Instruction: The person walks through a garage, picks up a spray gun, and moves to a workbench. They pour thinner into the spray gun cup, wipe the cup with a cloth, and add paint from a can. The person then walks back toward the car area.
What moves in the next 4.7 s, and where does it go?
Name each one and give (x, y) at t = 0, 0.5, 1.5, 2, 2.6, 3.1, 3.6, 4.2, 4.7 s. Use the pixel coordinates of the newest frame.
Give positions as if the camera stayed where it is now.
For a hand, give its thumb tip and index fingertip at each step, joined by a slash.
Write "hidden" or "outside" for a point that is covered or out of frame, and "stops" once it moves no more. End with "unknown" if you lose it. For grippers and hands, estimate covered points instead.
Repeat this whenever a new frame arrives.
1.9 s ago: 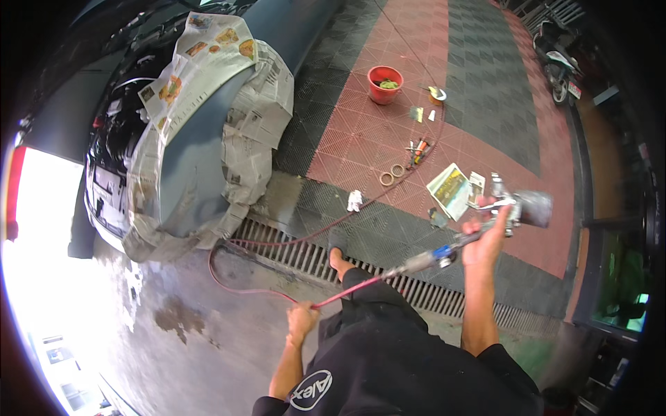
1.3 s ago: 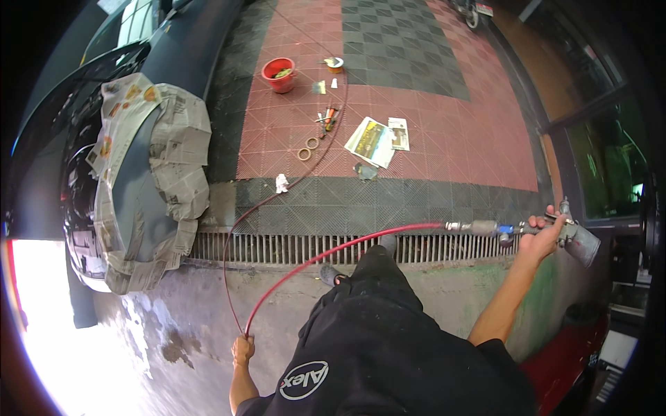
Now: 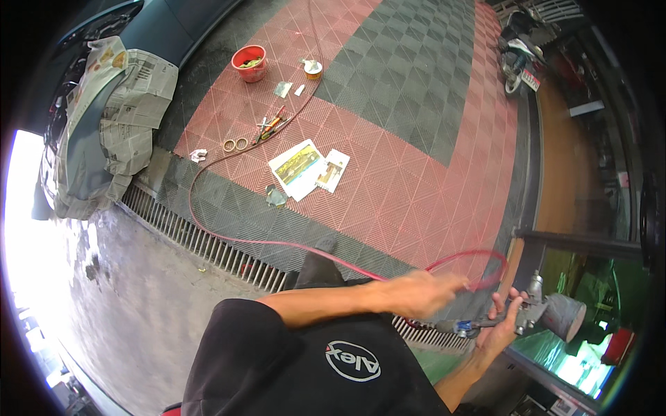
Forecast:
metal spray gun with cup: (535, 310) (575, 243) (584, 228) (581, 158) (529, 42) outside outside outside outside
red air hose: (333, 258) (425, 236) (609, 86) (538, 31) (493, 35) outside outside outside outside
paint-speckled round cup lid: (576, 322) (593, 255) (601, 235) (599, 168) (536, 46) outside outside outside outside
left hand: (448, 299)/(463, 279) (375, 219)/(378, 217) unknown
right hand: (522, 299)/(525, 291) (566, 234)/(567, 230) (577, 219)/(579, 218) (574, 150)/(576, 152) (527, 40)/(525, 41) outside outside outside outside

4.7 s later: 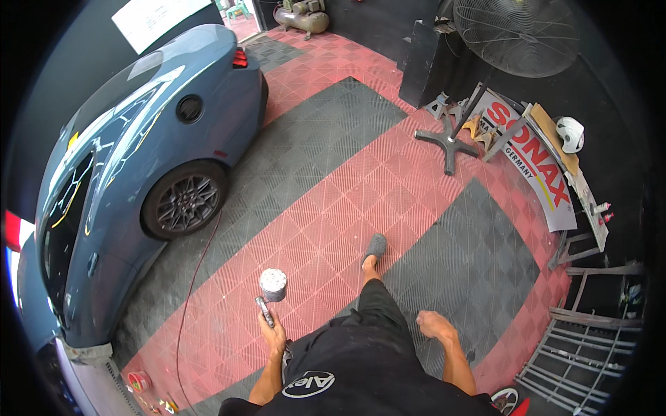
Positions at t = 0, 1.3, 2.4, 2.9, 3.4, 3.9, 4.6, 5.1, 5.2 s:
metal spray gun with cup: (266, 304) (294, 16) outside outside (228, 8) (221, 11) (207, 29) stops
red air hose: (187, 302) (317, 1) outside outside outside (229, 2) (216, 22) stops
paint-speckled round cup lid: (273, 280) (294, 13) outside outside (227, 6) (220, 10) (208, 30) (200, 35) (202, 33)
left hand: (272, 310)/(269, 312) (296, 14)/(296, 18) outside outside (229, 7)/(228, 8) (222, 10)/(222, 11) (210, 28)/(207, 30) stops
right hand: (420, 317)/(421, 321) (393, 88)/(396, 92) (316, 8)/(319, 9) (262, 16)/(262, 18) (262, 9)/(264, 11) (261, 5)/(263, 7) (253, 13)/(254, 14) (219, 17)/(221, 18) (211, 19)/(213, 20)

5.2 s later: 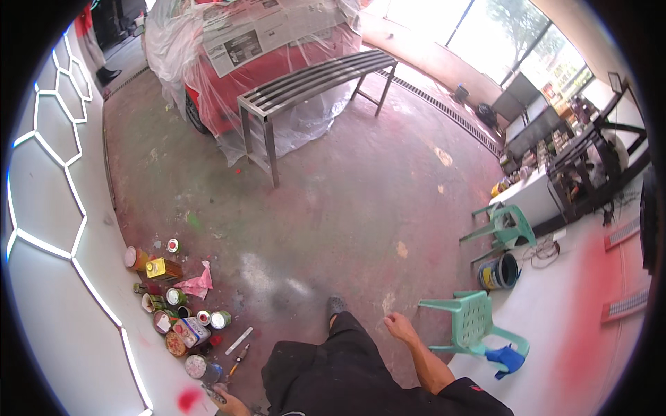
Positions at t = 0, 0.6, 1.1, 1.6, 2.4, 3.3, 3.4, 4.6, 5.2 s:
metal spray gun with cup: (208, 386) (365, 372) (349, 308) (275, 306) (249, 308) (219, 282) (220, 282) (222, 299) (220, 286)
red air hose: (255, 404) (297, 391) (291, 359) (285, 358) (269, 362) stops
paint-speckled round cup lid: (196, 366) (349, 381) (328, 308) (261, 289) (250, 299) (201, 268) (202, 267) (204, 253) (204, 253)
yellow rectangular thinner can: (163, 269) (163, 269) (163, 269) (163, 269) (163, 269) (163, 269) (163, 269) (168, 266) (194, 245)
left hand: (216, 388)/(212, 391) (371, 366)/(374, 368) (349, 303)/(351, 307) (280, 301)/(282, 310) (251, 302)/(250, 312) (224, 282)/(217, 287) (225, 281)/(218, 286) (223, 295)/(224, 298) (223, 284)/(222, 291)
right hand: (385, 319)/(388, 318) (332, 210)/(335, 208) (280, 222)/(270, 219) (248, 216)/(239, 213) (242, 260)/(246, 252) (204, 275)/(196, 273) (205, 273)/(198, 272) (175, 270)/(167, 256) (206, 245)/(183, 235)

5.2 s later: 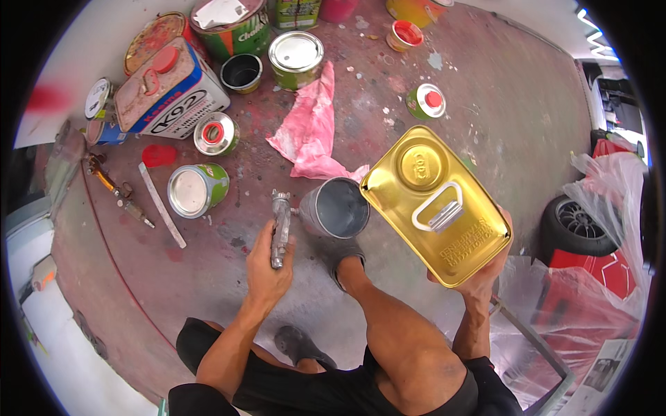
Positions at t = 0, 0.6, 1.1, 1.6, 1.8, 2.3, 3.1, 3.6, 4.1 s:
metal spray gun with cup: (287, 223) (302, 228) (308, 231) (309, 231) (305, 226) (281, 221) (249, 256) (130, 356) (132, 353)
yellow rectangular thinner can: (437, 206) (440, 249) (445, 255) (445, 251) (439, 240) (414, 103) (381, 78) stops
pink cloth: (309, 130) (309, 130) (309, 130) (309, 130) (309, 130) (309, 130) (309, 130) (369, 173) (118, 230)
left hand: (290, 240)/(274, 222) (301, 246)/(287, 222) (309, 247)/(294, 225) (312, 246)/(296, 226) (308, 244)/(293, 223) (286, 236)/(276, 222) (256, 268)/(244, 253) (135, 356)/(134, 354) (137, 357)/(141, 354)
right hand: (425, 265)/(491, 205) (438, 282)/(494, 254) (444, 285)/(492, 265) (443, 282)/(495, 258) (430, 279)/(491, 241) (406, 134)/(457, 118) (312, 157)/(316, 118) (357, 155)/(369, 150) (64, 234)/(75, 199)

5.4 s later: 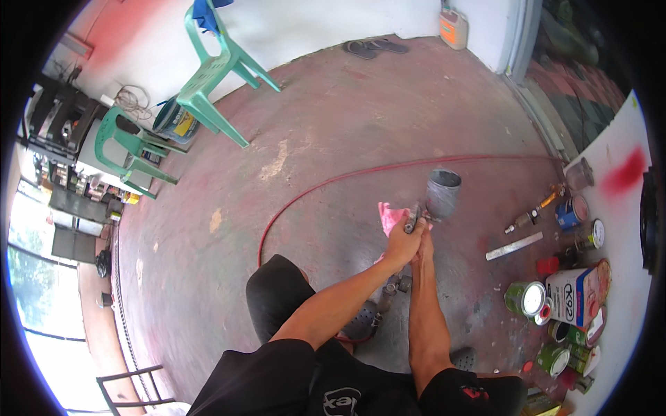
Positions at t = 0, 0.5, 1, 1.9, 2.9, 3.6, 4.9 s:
metal spray gun with cup: (419, 212) (361, 182) (338, 268) (336, 282) (353, 293) (359, 285) (356, 277)
pink cloth: (393, 217) (433, 257) (456, 297) (438, 271) (421, 281) (417, 273) (402, 280)
left hand: (418, 219)/(416, 220) (364, 194)/(356, 199) (339, 275)/(332, 271) (336, 288)/(332, 288) (340, 306)/(345, 282) (346, 294)/(353, 274) (344, 286)/(347, 266)
right hand: (418, 217)/(409, 213) (451, 251)/(451, 244) (473, 284)/(477, 274) (445, 270)/(454, 251) (401, 329)/(399, 316) (412, 314)/(396, 304) (385, 305)/(386, 295)

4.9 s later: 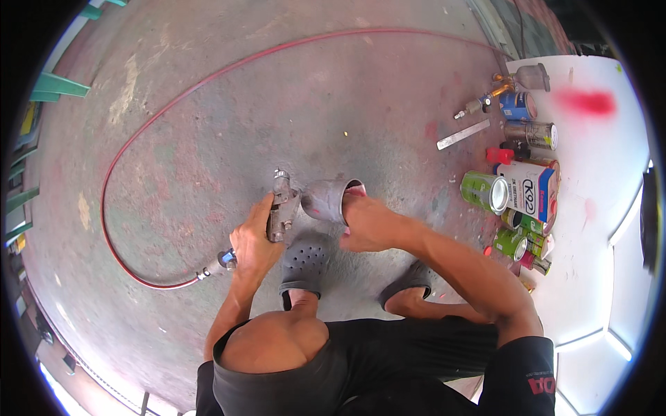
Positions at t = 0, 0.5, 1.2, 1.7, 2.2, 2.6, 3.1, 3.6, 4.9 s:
metal spray gun with cup: (288, 206) (247, 193) (255, 233) (262, 247) (222, 254) (187, 262) (219, 266) (262, 250) (302, 231)
pink cloth: (356, 193) (353, 186) (384, 184) (383, 184) (382, 183) (383, 182) (366, 189) (353, 182) (329, 207)
left hand: (276, 224)/(269, 194) (249, 211)/(240, 196) (256, 249)/(242, 231) (265, 251)/(255, 256) (225, 270)/(216, 269) (201, 299)/(192, 297) (225, 278)/(216, 273) (259, 259)/(255, 249) (296, 238)/(297, 218)
right hand: (345, 236)/(339, 219) (358, 181)/(348, 165) (369, 199)/(370, 181) (369, 205)/(373, 192) (368, 197)/(379, 177) (361, 186)/(377, 167) (374, 167)/(375, 161) (352, 159)/(349, 159) (314, 193)/(312, 208)

